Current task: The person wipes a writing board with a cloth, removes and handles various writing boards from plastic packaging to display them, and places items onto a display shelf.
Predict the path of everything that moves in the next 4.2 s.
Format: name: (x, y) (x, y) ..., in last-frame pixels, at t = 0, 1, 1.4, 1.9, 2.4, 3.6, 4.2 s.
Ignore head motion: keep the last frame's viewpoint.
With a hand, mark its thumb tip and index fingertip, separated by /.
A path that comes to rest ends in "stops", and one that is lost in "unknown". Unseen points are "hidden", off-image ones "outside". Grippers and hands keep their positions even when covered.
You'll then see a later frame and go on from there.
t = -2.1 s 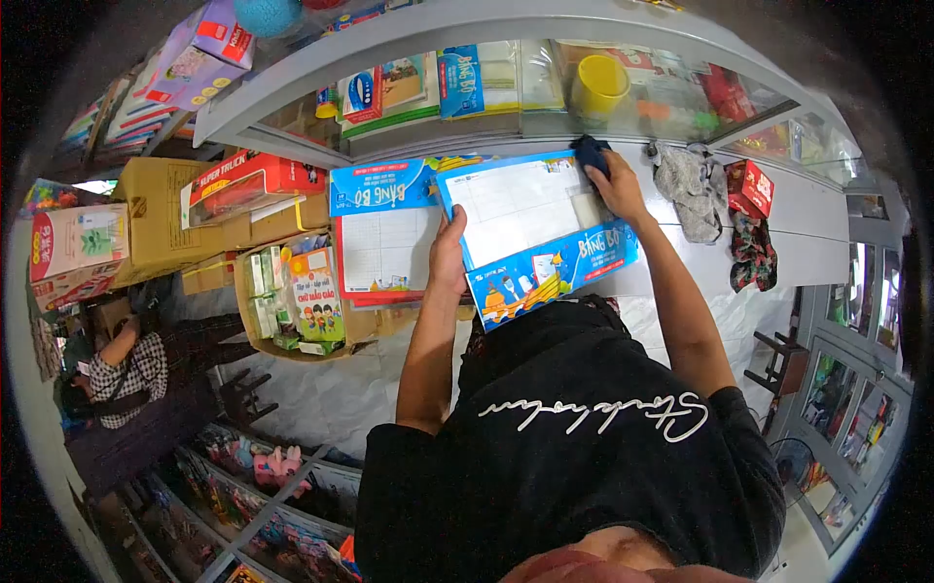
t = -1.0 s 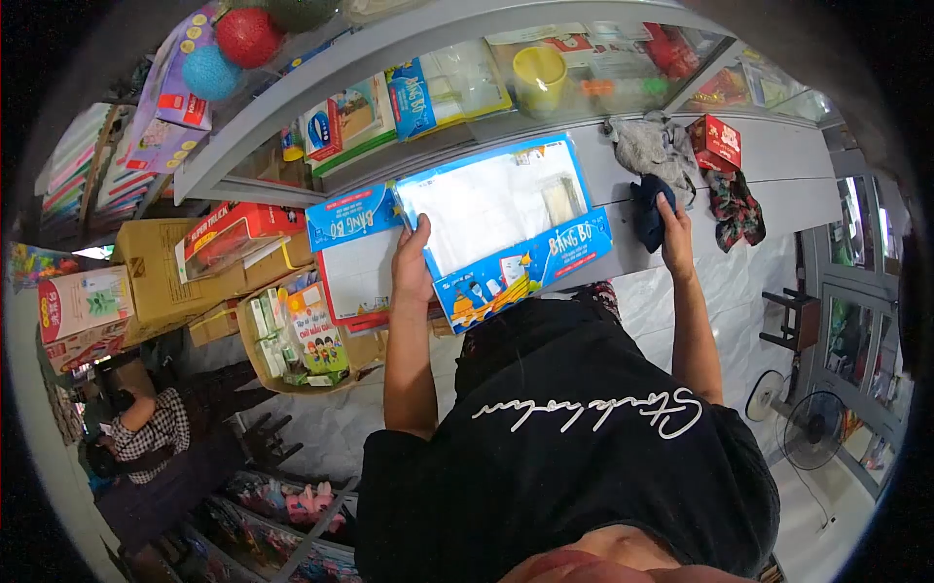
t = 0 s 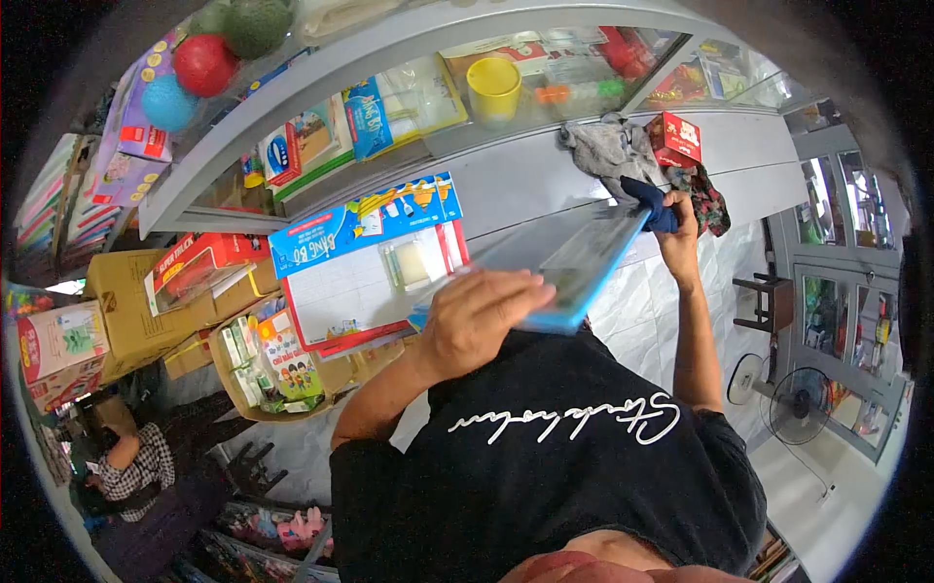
blue-framed writing board in plastic packaging: (555, 265) (455, 219) (425, 215) (463, 232) (507, 217) (566, 246) (575, 330)
dark blue cloth: (651, 204) (612, 204) (590, 197) stops
left hand: (520, 305)/(541, 289) (351, 241)/(336, 223) (315, 238)/(310, 219) (344, 226)/(355, 207) (400, 267)/(423, 247) (497, 267)/(508, 252) (523, 352)/(531, 331)
right hand: (650, 222)/(662, 204) (608, 200)/(616, 177) (573, 182)/(559, 176) (568, 189)/(552, 179) (624, 228)/(602, 216) (647, 344)/(631, 309) (653, 326)/(622, 322)

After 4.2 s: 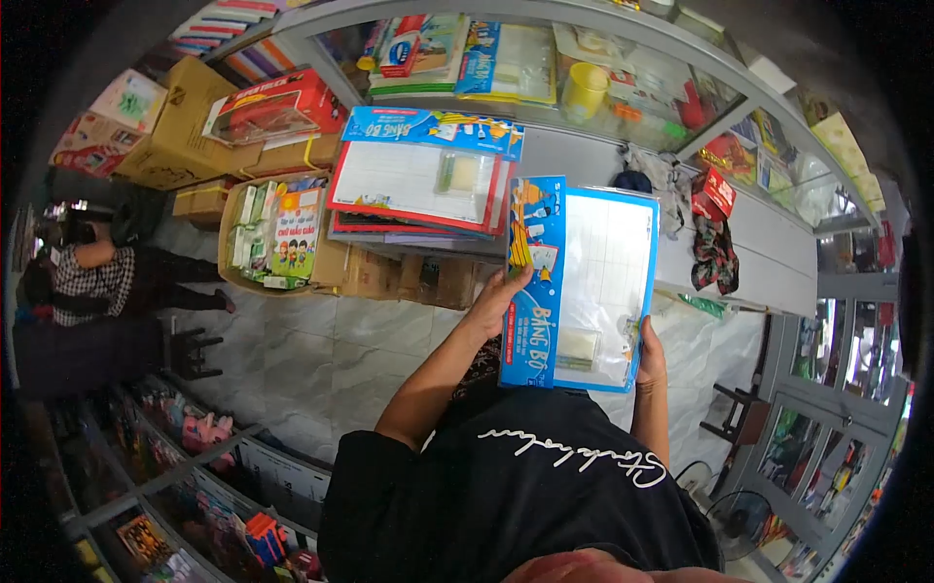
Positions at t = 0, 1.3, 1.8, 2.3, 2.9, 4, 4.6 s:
blue-framed writing board in plastic packaging: (579, 284) (487, 210) (444, 167) (443, 152) (446, 143) (419, 83) (418, 46)
left hand: (531, 270)/(542, 264) (454, 226)/(452, 209) (414, 186)/(410, 175) (414, 170)/(410, 159) (416, 159)/(412, 150) (353, 150)/(390, 134) (409, 88)/(398, 76)
right hand: (648, 317)/(620, 308) (575, 260)/(567, 244) (537, 218)/(532, 197) (532, 205)/(530, 186) (530, 201)/(529, 183) (515, 140)/(508, 131) (539, 162)/(527, 163)

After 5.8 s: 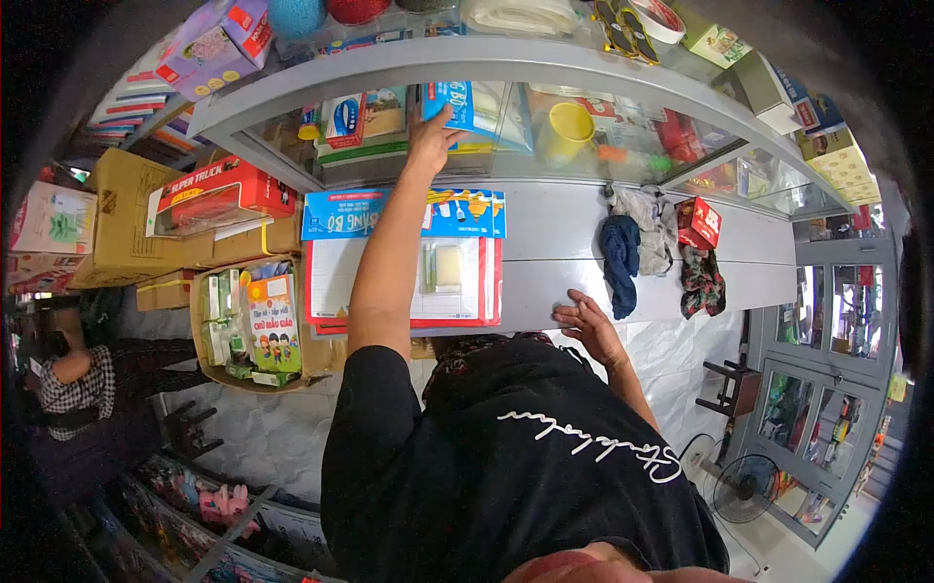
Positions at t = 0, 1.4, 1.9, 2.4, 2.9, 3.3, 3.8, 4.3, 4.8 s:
red-framed writing board in plastic packaging: (409, 258) (416, 255) (410, 285) (368, 254) (404, 140) (440, 116) (473, 115) (462, 112) (462, 112)
left hand: (450, 106)/(439, 96) (344, 232)/(326, 227) (319, 310)/(332, 298) (300, 315)/(304, 293) (389, 151)/(384, 145) (431, 107)/(423, 104) (471, 104)/(469, 112) (350, 213)/(329, 210) (340, 246)/(328, 249)
right hand: (584, 303)/(571, 294) (496, 284)/(501, 273) (509, 262)/(502, 239) (544, 203)/(523, 198) (580, 283)/(565, 277) (585, 295)/(572, 288) (573, 299)/(561, 292) (525, 285)/(515, 276) (490, 283)/(490, 260)

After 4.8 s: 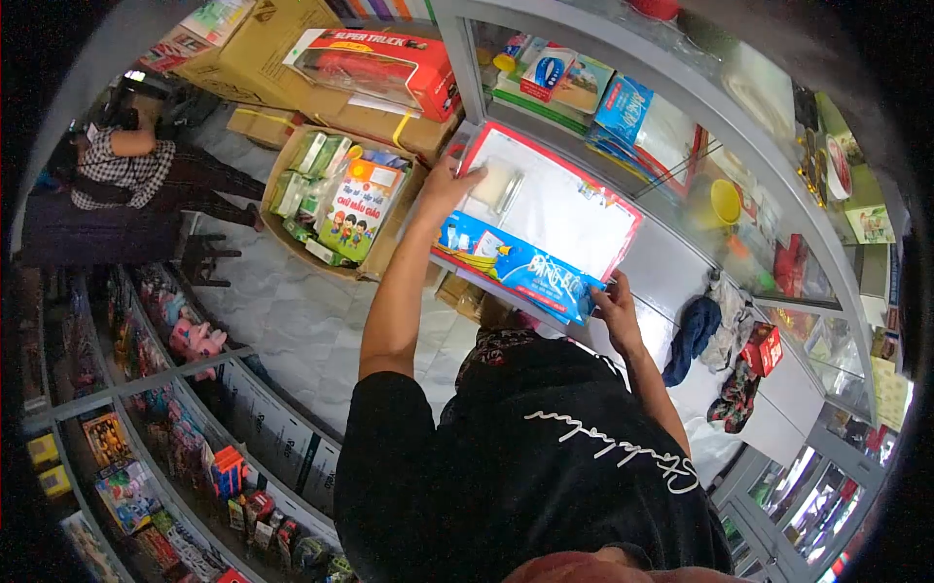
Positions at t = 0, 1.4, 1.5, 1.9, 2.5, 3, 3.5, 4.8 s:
red-framed writing board in plastic packaging: (536, 223) (640, 123) (640, 123) (652, 137) (655, 136) (655, 136) (655, 136) hidden
red-framed writing board in plastic packaging: hidden (528, 226) (528, 226) (528, 226) (531, 230) (527, 223) (542, 182) (651, 131)
left hand: (482, 176)/(465, 172) (627, 100)/(611, 87) (628, 99)/(611, 87) (644, 134)/(628, 125) (481, 164)/(468, 159) (457, 162)/(454, 161) (418, 158)/(435, 149) (647, 147)/(645, 140)
right hand: (593, 290)/(602, 270) (636, 363)/(633, 348) (632, 362)/(628, 349) (614, 339)/(611, 325) (584, 289)/(581, 279) (611, 264)/(604, 255) (693, 225)/(675, 201) (834, 103)/(835, 95)

